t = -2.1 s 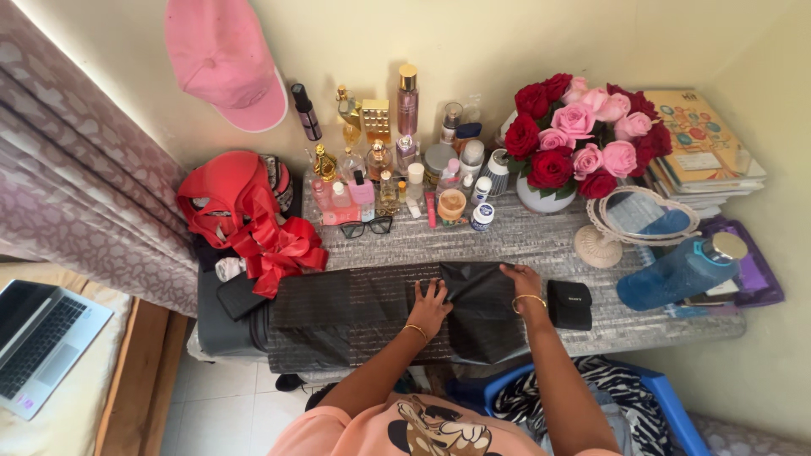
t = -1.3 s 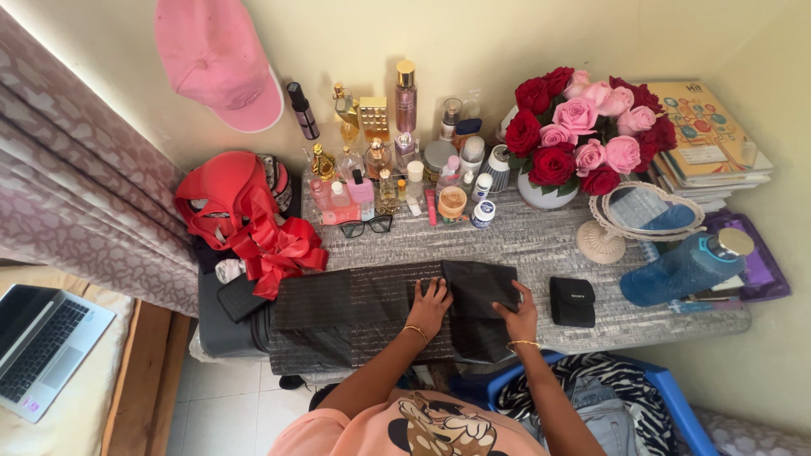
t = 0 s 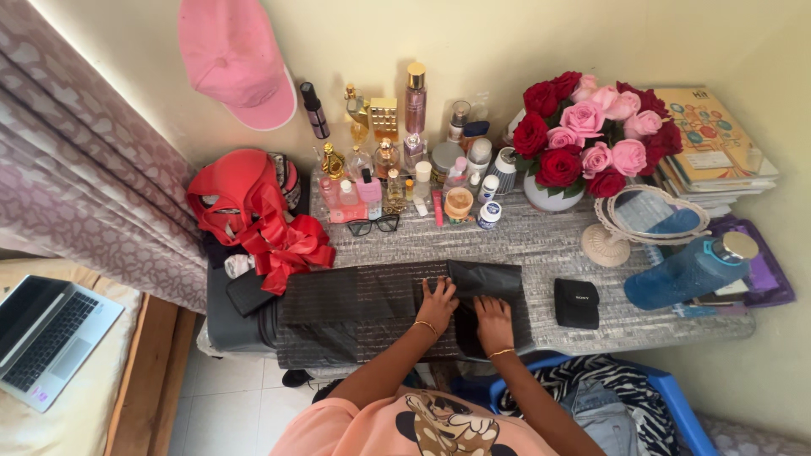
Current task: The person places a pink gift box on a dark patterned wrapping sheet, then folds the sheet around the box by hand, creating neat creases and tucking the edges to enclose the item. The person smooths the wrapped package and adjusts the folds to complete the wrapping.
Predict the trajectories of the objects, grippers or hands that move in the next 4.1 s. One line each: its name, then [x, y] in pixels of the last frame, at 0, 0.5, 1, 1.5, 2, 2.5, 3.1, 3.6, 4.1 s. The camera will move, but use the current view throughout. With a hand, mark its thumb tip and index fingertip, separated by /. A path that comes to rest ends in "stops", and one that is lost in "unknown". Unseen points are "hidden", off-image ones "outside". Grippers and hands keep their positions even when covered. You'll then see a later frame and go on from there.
right hand: [482, 316]/[475, 296] [469, 319]/[461, 302] [477, 317]/[467, 298] [463, 324]/[457, 307] [479, 311]/[477, 307] [481, 308]/[477, 304] [458, 283]/[451, 261] [452, 285]/[455, 257] [464, 287]/[456, 261]

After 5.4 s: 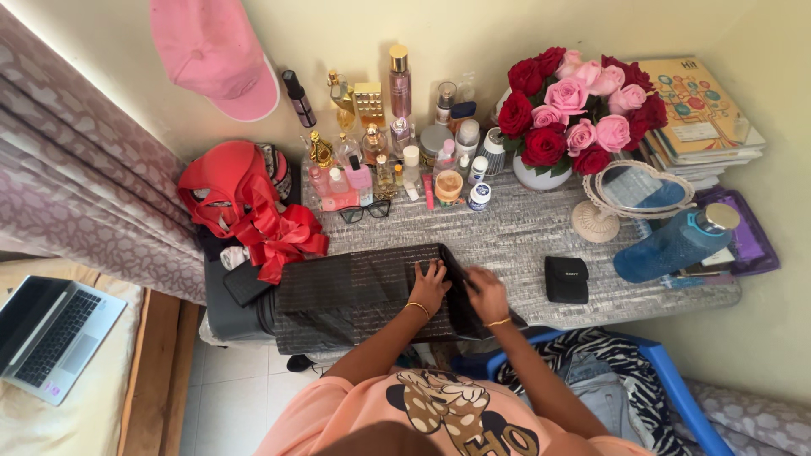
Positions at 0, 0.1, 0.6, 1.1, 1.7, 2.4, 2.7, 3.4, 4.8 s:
left hand: [441, 290]/[446, 281] [442, 290]/[447, 281] [442, 289]/[447, 279] [439, 286]/[448, 270] [441, 283]/[450, 270] [417, 282]/[442, 266] [429, 280]/[445, 267] [435, 276]/[450, 263] [459, 302]/[447, 263]
right hand: [468, 282]/[466, 269] [462, 284]/[461, 272] [467, 274]/[473, 273] [454, 273]/[457, 272] [500, 246]/[512, 242] [476, 296]/[467, 288] [467, 317]/[459, 303] [459, 296]/[461, 291] [496, 297]/[513, 294]

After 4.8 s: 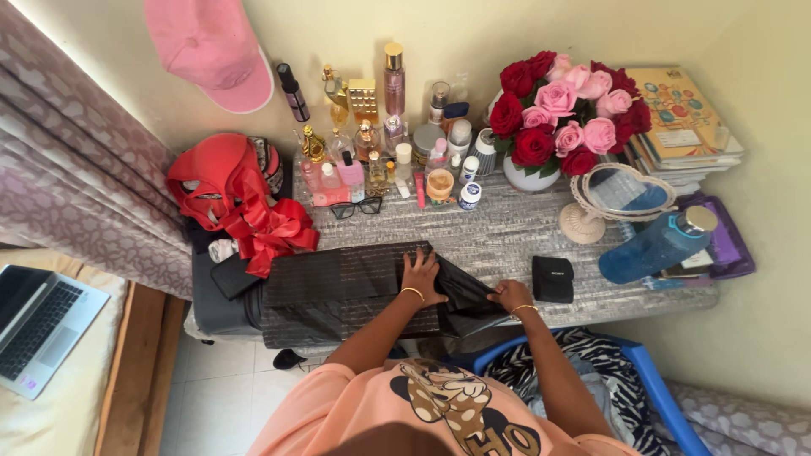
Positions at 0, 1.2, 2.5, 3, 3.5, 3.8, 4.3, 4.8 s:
right hand: [483, 296]/[500, 293] [503, 321]/[496, 301] [494, 311]/[494, 305] [457, 295]/[458, 288] [459, 284]/[460, 275] [449, 280]/[452, 273] [442, 277]/[443, 271] [440, 274]/[440, 262]

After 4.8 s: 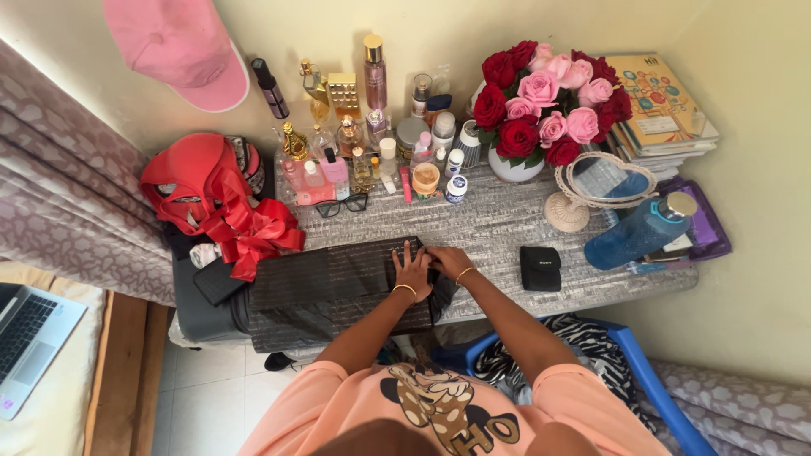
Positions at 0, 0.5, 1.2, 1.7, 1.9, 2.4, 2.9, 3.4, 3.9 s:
left hand: [428, 285]/[426, 259] [428, 285]/[426, 262] [425, 282]/[428, 258] [426, 282]/[429, 257] [430, 284]/[430, 258] [431, 284]/[430, 266] [426, 283]/[430, 263] [431, 276]/[426, 258] [406, 262]/[405, 245]
right hand: [427, 264]/[427, 253] [450, 268]/[455, 260] [451, 262]/[461, 265] [448, 285]/[444, 266] [437, 288]/[439, 265] [436, 317]/[437, 292] [459, 275]/[468, 279] [444, 266]/[458, 273] [419, 275]/[424, 280]

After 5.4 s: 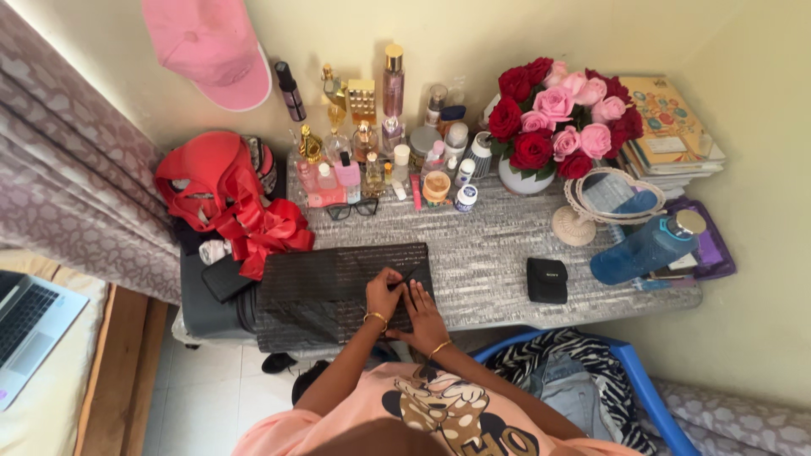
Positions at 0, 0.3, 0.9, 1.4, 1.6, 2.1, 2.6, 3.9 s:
left hand: [403, 284]/[397, 277] [401, 284]/[398, 275] [420, 271]/[411, 266] [416, 268]/[413, 268] [417, 267]/[414, 267] [411, 270]/[406, 261] [409, 275]/[405, 268] [396, 331]/[408, 301]
right hand: [386, 334]/[408, 286] [385, 335]/[407, 284] [387, 339]/[403, 290] [386, 339]/[400, 290] [386, 338]/[399, 290] [390, 336]/[399, 289] [397, 340]/[396, 298] [404, 293]/[377, 237]

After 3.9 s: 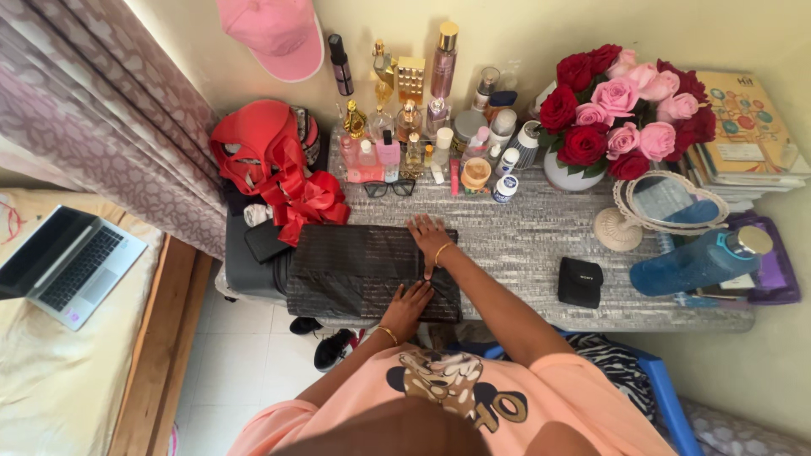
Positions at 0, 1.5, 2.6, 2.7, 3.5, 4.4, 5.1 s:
dark patterned wrapping sheet folded around a box: [374, 272] [412, 261] [432, 273] [429, 270] [431, 268] [426, 277] [429, 281]
left hand: [417, 316]/[432, 288] [411, 331]/[380, 289] [401, 312]/[388, 259] [399, 312]/[389, 256] [404, 312]/[389, 254] [417, 303]/[389, 246] [404, 276]/[384, 246]
right hand: [429, 279]/[408, 220] [422, 326]/[471, 299] [421, 328]/[484, 292] [419, 325]/[481, 291] [448, 300]/[479, 285] [450, 301]/[460, 241] [443, 297]/[463, 259]

